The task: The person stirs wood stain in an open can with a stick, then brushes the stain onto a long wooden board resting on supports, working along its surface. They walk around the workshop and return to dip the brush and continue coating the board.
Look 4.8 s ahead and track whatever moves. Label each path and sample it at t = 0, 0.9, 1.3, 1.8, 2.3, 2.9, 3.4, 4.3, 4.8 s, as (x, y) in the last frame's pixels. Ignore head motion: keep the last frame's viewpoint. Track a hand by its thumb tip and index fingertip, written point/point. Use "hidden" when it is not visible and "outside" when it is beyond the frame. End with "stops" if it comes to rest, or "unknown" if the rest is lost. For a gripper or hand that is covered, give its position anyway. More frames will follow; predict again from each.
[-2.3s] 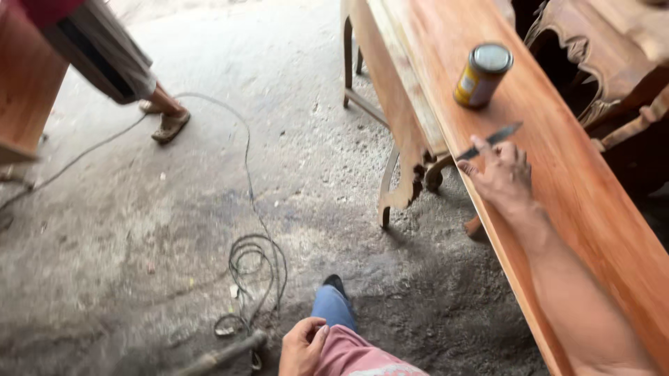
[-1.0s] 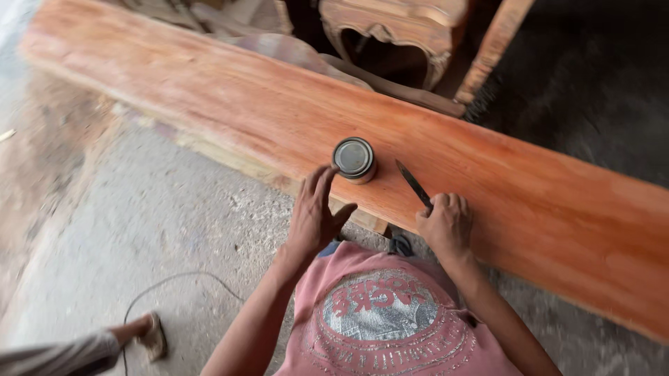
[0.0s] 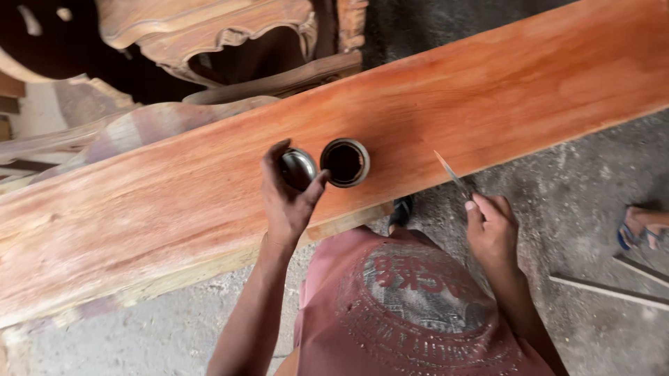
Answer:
yellow metal can: (345, 163) (345, 163) (354, 168) (380, 186) (383, 185) (393, 180) (416, 138) (407, 138) (407, 138)
round metal can lid: (297, 169) hidden hidden hidden hidden hidden outside stops
small knife with dark handle: (460, 183) (458, 208) (437, 184) (388, 187) (416, 192) (431, 212) (508, 182) (484, 169) (488, 170)
left hand: (326, 175)/(286, 146) (280, 21)/outside (372, 196)/(333, 146) (381, 210)/(368, 161) (383, 212)/(373, 160) (387, 202)/(382, 154) (424, 166)/(398, 118) (419, 163)/(393, 121) (418, 163)/(391, 119)
right hand: (470, 204)/(475, 194) (475, 224)/(478, 212) (460, 192)/(458, 183) (401, 202)/(396, 180) (427, 192)/(428, 188) (447, 219)/(451, 212) (514, 196)/(516, 188) (481, 194)/(486, 183) (485, 193)/(489, 181)

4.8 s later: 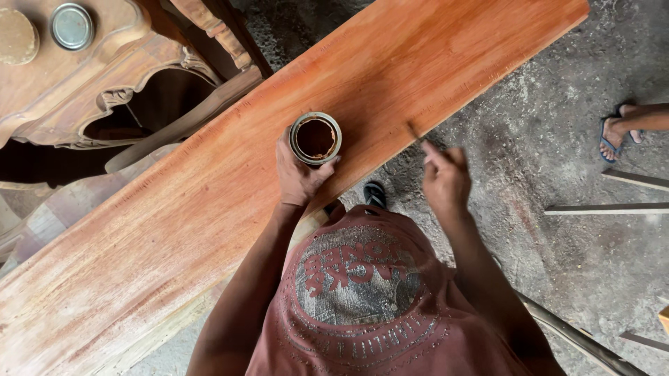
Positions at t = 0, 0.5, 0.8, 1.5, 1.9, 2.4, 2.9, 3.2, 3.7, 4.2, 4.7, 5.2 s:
small knife with dark handle: (419, 139) (423, 131) (396, 154) (389, 160) (408, 147) (415, 137) (377, 165) (403, 144) (414, 141) (434, 116) (400, 150) (439, 120)
right hand: (424, 163)/(423, 150) (432, 152)/(430, 139) (409, 169)/(407, 154) (409, 174)/(405, 163) (424, 163)/(417, 151) (424, 162)/(418, 145) (408, 172)/(399, 147) (424, 160)/(418, 138) (429, 159)/(417, 145) (444, 144)/(433, 123) (429, 165)/(420, 144) (435, 156)/(427, 136)

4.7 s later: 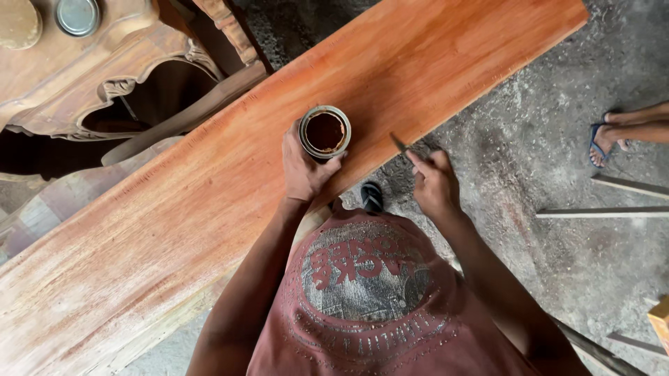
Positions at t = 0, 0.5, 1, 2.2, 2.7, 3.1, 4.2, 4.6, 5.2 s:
small knife with dark handle: (402, 148) (441, 119) (439, 113) (435, 122) (378, 161) (401, 145) (449, 142) (442, 136) (452, 123)
right hand: (430, 163)/(422, 142) (436, 154)/(429, 134) (458, 128)/(445, 116) (436, 155)/(428, 138) (399, 176)/(391, 159) (407, 163)/(398, 148) (450, 148)/(452, 152) (451, 147)/(452, 139) (455, 145)/(452, 132)

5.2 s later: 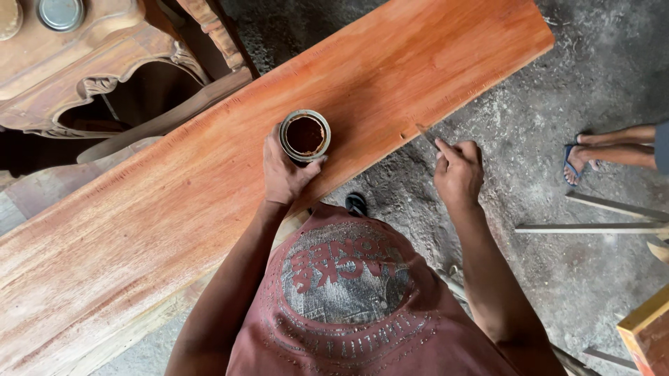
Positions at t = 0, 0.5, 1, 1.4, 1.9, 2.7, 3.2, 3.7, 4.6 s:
yellow metal can: (305, 136) (305, 135) (305, 136) (305, 136) (306, 136) (309, 136) (341, 153) (345, 157) (338, 101)
small knife with dark handle: (432, 139) (408, 148) (433, 137) (418, 128) (436, 120) (402, 138) (371, 154) (380, 173) (465, 139)
left hand: (324, 159)/(282, 122) (324, 159)/(283, 121) (324, 159)/(283, 122) (324, 159)/(285, 122) (325, 159)/(283, 120) (328, 165)/(284, 116) (345, 174)/(332, 128) (342, 171)/(341, 135) (355, 128)/(322, 85)
right hand: (434, 160)/(431, 147) (422, 162)/(419, 148) (432, 161)/(429, 150) (434, 143)/(425, 127) (444, 134)/(438, 118) (407, 171)/(400, 154) (394, 162)/(386, 143) (394, 179)/(391, 164) (472, 153)/(470, 142)

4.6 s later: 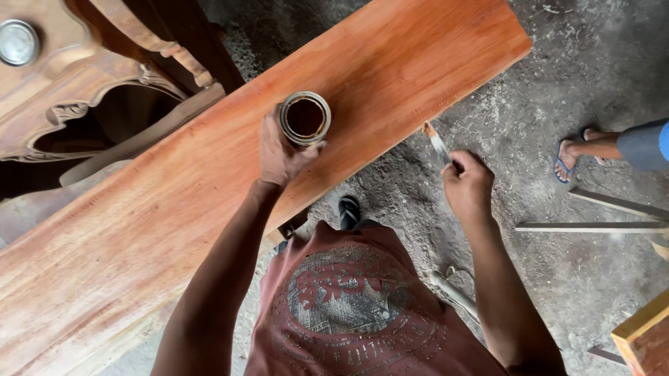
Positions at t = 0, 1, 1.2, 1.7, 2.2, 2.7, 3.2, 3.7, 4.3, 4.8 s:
small knife with dark handle: (441, 149) (412, 130) (400, 144) (421, 124) (402, 135) (426, 130) (434, 117) (427, 120) (414, 125) (410, 139)
right hand: (448, 164)/(446, 153) (427, 153)/(417, 139) (421, 155)/(410, 140) (426, 153)/(420, 137) (422, 149)/(416, 135) (438, 150)/(431, 135) (444, 139)/(435, 128) (444, 137)/(436, 124) (426, 144)/(420, 132) (429, 156)/(423, 142)

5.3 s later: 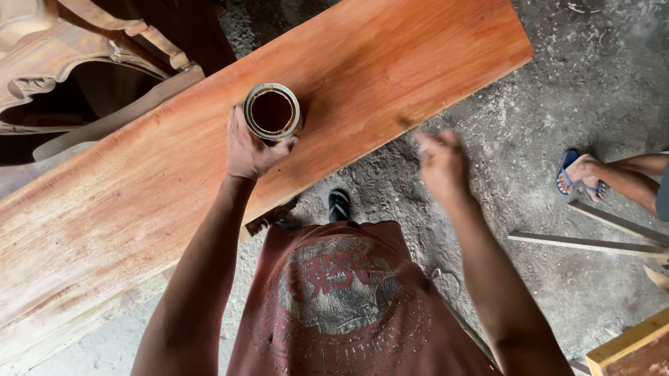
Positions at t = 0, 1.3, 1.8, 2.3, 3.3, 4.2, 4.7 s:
small knife with dark handle: (412, 128) (440, 105) (410, 128) (454, 112) (470, 90) (445, 113) (490, 88)
right hand: (429, 150)/(415, 128) (438, 131)/(436, 125) (428, 142)/(425, 133) (457, 131)/(451, 117) (467, 115)/(466, 107) (470, 128)/(464, 115) (490, 109)/(485, 93)

